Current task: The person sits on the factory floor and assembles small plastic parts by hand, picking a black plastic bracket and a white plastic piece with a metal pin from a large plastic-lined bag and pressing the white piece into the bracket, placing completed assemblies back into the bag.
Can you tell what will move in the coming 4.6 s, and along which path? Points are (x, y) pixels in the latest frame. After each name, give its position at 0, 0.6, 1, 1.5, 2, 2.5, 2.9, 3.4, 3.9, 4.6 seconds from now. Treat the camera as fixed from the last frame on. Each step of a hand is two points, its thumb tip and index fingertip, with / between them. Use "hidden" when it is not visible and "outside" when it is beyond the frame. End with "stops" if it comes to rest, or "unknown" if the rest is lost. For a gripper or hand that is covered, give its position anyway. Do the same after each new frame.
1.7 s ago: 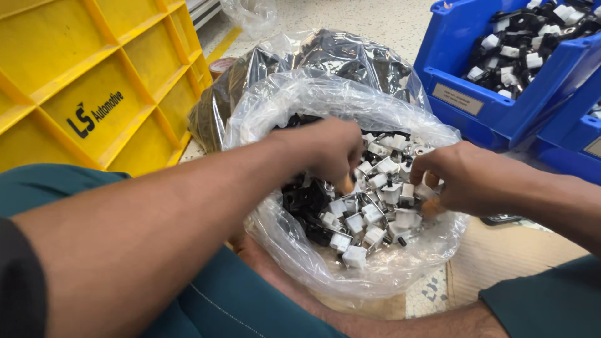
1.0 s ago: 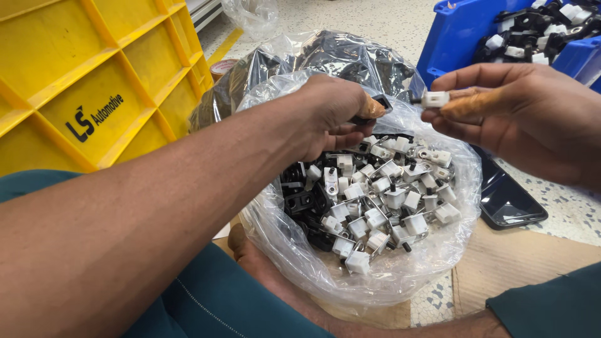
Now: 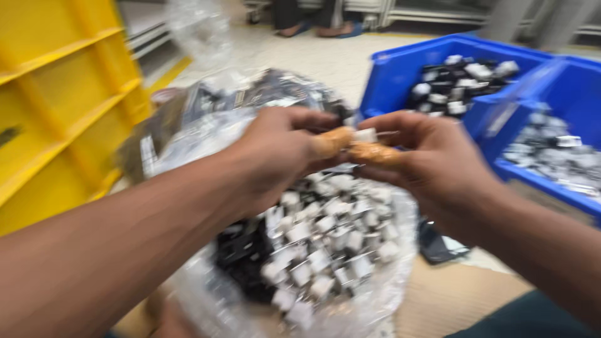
black plastic bracket: (346, 139) (361, 138) (351, 145) (346, 152) (349, 172) (356, 153) (371, 145) (387, 153) (392, 173) (350, 143)
white piece with metal pin: (364, 136) (364, 165) (362, 131) (358, 132) (361, 158) (353, 136) (371, 125) (394, 134) (400, 153) (347, 126)
left hand: (336, 135)/(341, 126) (343, 144)/(360, 124) (339, 135)/(346, 147) (340, 157)/(334, 139) (347, 140)/(354, 152) (341, 134)/(355, 139) (357, 117)/(371, 124) (377, 119)/(385, 129) (386, 140)/(391, 149) (365, 137)/(362, 137)
right hand: (367, 150)/(358, 130) (371, 146)/(351, 150) (367, 136)/(356, 120) (366, 141)/(355, 131) (379, 140)/(366, 128) (382, 113)/(363, 128) (387, 117)/(364, 114) (396, 110)/(372, 110) (390, 117)/(364, 121) (385, 125)/(366, 133)

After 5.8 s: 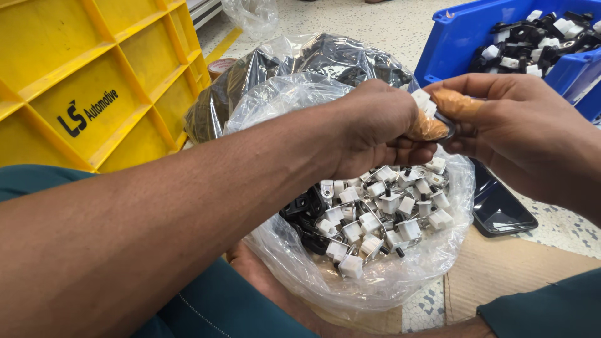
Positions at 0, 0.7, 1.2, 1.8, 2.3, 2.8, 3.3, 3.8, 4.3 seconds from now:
black plastic bracket: hidden hidden hidden hidden (349, 117) (340, 95) (398, 109) (401, 91) (415, 78)
white piece with metal pin: hidden hidden hidden hidden (403, 215) (420, 151) (431, 110) (434, 99) (437, 90)
left hand: (434, 110)/(440, 130) (355, 102)/(352, 93) (308, 192)/(319, 187) (309, 191)/(325, 190) (358, 99)/(357, 112) (352, 83)/(350, 92) (415, 104)/(418, 104) (408, 109)/(416, 95) (408, 96)/(408, 89)
right hand: (442, 98)/(422, 103) (518, 32)/(491, 46) (400, 216)/(403, 194) (417, 215)/(393, 203) (401, 222)/(399, 209) (432, 157)/(420, 145) (458, 108)/(434, 99) (448, 109)/(434, 98) (453, 100)/(425, 90)

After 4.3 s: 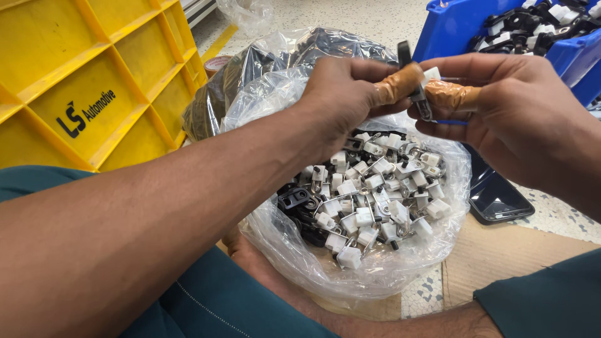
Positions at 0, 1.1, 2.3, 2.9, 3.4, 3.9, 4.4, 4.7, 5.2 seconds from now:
black plastic bracket: (408, 68) (414, 83) (410, 90) (403, 81) (435, 103) (439, 94) (432, 110) (449, 119) (437, 140)
white piece with metal pin: (429, 79) (429, 66) (424, 62) (414, 58) (440, 80) (449, 71) (441, 90) (459, 99) (446, 116)
left hand: (400, 86)/(402, 79) (403, 67)/(414, 94) (399, 73)/(416, 74) (398, 68)/(412, 56) (419, 78)/(424, 96) (428, 64)/(444, 75) (434, 72)/(440, 87) (444, 82)/(446, 98) (427, 98)/(430, 120)
right hand: (445, 88)/(417, 79) (433, 79)/(422, 62) (438, 78)/(430, 61) (450, 84)/(424, 91) (457, 54)/(432, 68) (456, 57)/(432, 58) (456, 50)/(425, 67) (451, 60)/(429, 68) (443, 77)/(420, 84)

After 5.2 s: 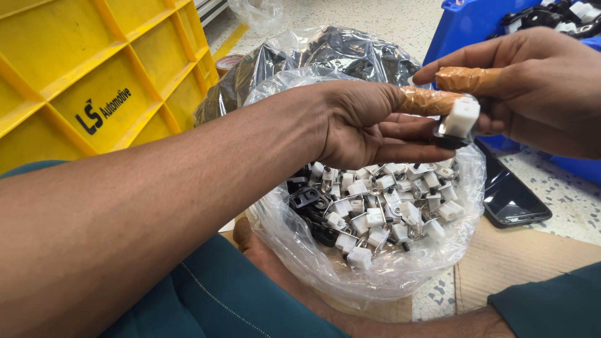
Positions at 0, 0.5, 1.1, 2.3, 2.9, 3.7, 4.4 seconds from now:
black plastic bracket: (451, 140) (424, 102) (449, 95) (416, 83) hidden hidden hidden
white piece with metal pin: (461, 116) (407, 76) (429, 81) (426, 70) hidden hidden hidden
white piece with metal pin: hidden hidden hidden hidden hidden (409, 174) (418, 102)
left hand: (442, 98)/(444, 120) (429, 89)/(425, 89) (428, 88)/(440, 94) (437, 95)/(430, 69) (360, 109)/(358, 85) (352, 167)/(344, 153) (390, 86)/(395, 106)
right hand: (458, 76)/(433, 83) (457, 80)/(433, 96) (458, 77)/(441, 79) (466, 67)/(436, 93) (516, 39)/(494, 37) (405, 185)/(396, 168) (421, 121)/(421, 87)

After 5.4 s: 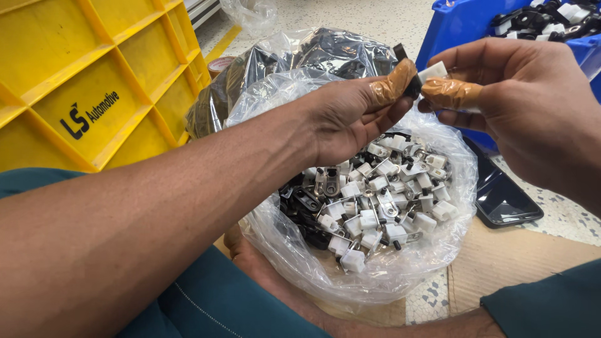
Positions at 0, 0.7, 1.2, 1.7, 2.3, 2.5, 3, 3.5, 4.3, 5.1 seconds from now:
black plastic bracket: (408, 75) (426, 74) (411, 93) (432, 113) (442, 91) (453, 107) (449, 117) (426, 85) (457, 102) (437, 68)
white piece with metal pin: (433, 74) (444, 61) (433, 58) (442, 90) (457, 69) (462, 85) (462, 93) (424, 56) (428, 73) (447, 39)
left hand: (405, 83)/(414, 89) (404, 66)/(408, 83) (403, 80)/(411, 70) (421, 84)/(433, 95) (435, 52)/(448, 68) (445, 62)/(453, 78) (443, 86)/(448, 101) (433, 64)/(428, 81) (436, 93)/(443, 97) (390, 89)/(389, 92)
right hand: (443, 84)/(432, 72) (455, 77)/(443, 62) (449, 75)/(436, 65) (463, 61)/(441, 61) (470, 51)/(440, 52) (466, 44)/(435, 62) (454, 59)/(417, 70) (455, 66)/(432, 79) (459, 65)/(443, 69) (475, 50)/(451, 55)

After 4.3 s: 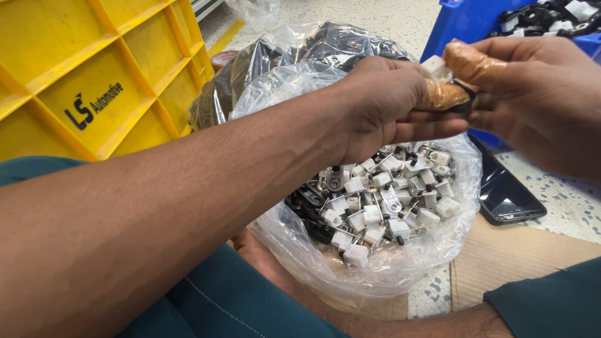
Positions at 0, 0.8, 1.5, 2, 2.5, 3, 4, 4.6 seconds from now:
black plastic bracket: (464, 99) (444, 65) hidden hidden hidden hidden hidden hidden
white piece with metal pin: (436, 69) (455, 35) hidden hidden hidden hidden hidden hidden
black plastic bracket: hidden hidden hidden (384, 85) (400, 104) (425, 52) (427, 95) (435, 94)
white piece with metal pin: hidden hidden hidden (449, 81) (429, 86) (449, 57) (444, 67) (432, 74)
left hand: (443, 89)/(450, 93) (397, 84)/(395, 88) (343, 150)/(351, 147) (383, 76)/(389, 80) (410, 84)/(409, 104) (413, 69)/(427, 62) (403, 95)/(406, 85) (423, 55)/(427, 78)
right hand: (467, 61)/(451, 65) (482, 47)/(458, 51) (416, 208)/(410, 191) (460, 80)/(445, 74) (439, 103)/(426, 74) (460, 73)/(446, 55) (458, 81)/(445, 70) (459, 77)/(431, 85)

